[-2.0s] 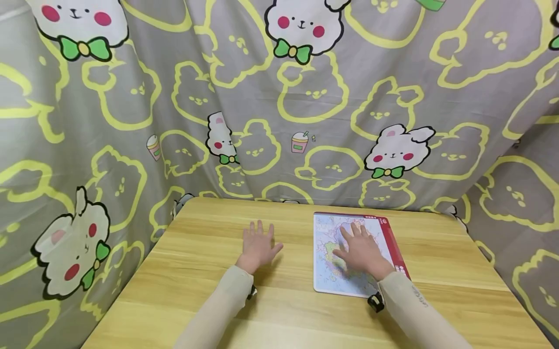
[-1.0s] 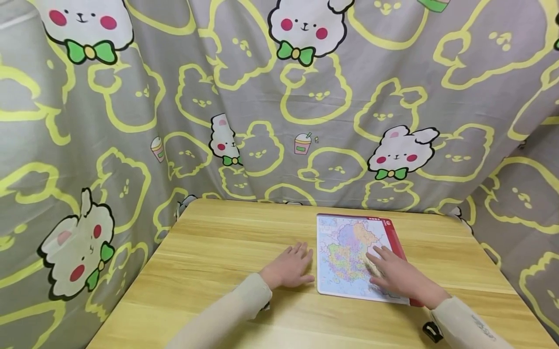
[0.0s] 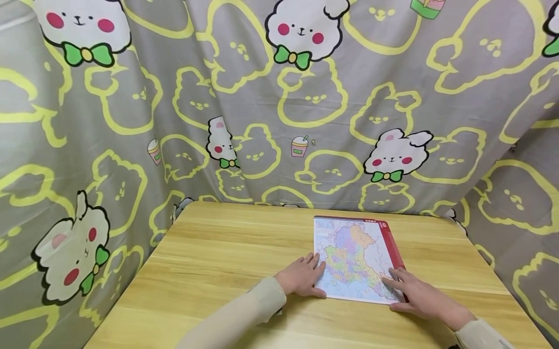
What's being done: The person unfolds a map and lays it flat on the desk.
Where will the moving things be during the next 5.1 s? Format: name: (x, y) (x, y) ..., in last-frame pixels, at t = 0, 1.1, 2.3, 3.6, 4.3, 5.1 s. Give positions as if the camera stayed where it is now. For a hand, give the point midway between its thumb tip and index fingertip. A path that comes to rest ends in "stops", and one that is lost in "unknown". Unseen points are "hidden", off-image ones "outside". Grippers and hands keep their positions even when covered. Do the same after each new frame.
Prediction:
folded red-bordered map: (357, 258) (353, 258) (328, 259) (315, 258) stops
right hand: (386, 296) (383, 297) (356, 297) (343, 295) (347, 290) (349, 284)

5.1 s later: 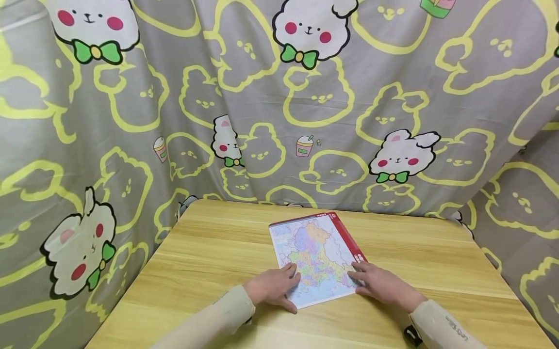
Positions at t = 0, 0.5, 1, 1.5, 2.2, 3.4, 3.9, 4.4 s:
left hand: (300, 297) (302, 296) (304, 297) (308, 295) (311, 293) (305, 282) (287, 270) (280, 264)
right hand: (353, 285) (352, 281) (352, 277) (355, 269) (354, 261) (351, 265) (339, 285) (326, 297)

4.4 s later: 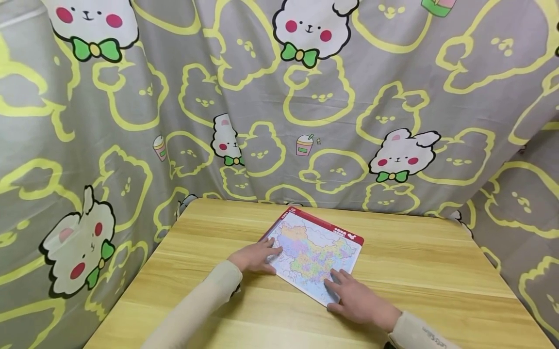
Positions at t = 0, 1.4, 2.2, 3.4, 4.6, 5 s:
right hand: (326, 296) (324, 297) (329, 291) (342, 281) (348, 276) (349, 274)

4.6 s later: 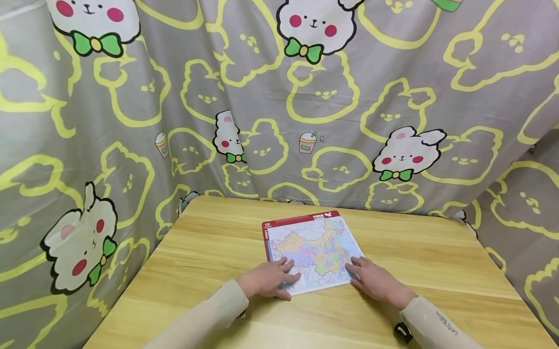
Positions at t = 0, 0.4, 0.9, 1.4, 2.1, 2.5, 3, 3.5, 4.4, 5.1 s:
right hand: (351, 276) (352, 274) (352, 272) (352, 268) (352, 265) (351, 263) (352, 260) (352, 257) (352, 253) (350, 262)

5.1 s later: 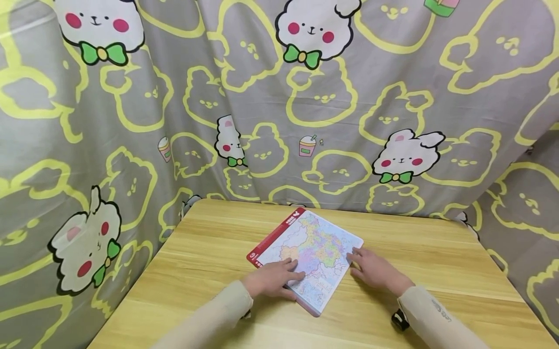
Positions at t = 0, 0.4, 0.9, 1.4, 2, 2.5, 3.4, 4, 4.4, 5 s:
left hand: (303, 290) (288, 274) (278, 268) unknown
right hand: (350, 264) (340, 278) (326, 294) (314, 300) (309, 304) (312, 303) (317, 301) (321, 297) (325, 294) (329, 288)

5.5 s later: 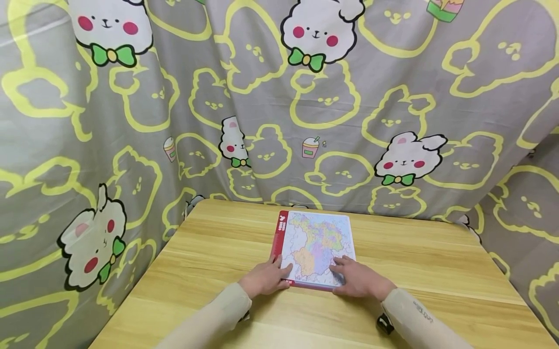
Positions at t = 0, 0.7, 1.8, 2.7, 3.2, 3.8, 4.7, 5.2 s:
left hand: (292, 279) (294, 274) (281, 269) (281, 269) unknown

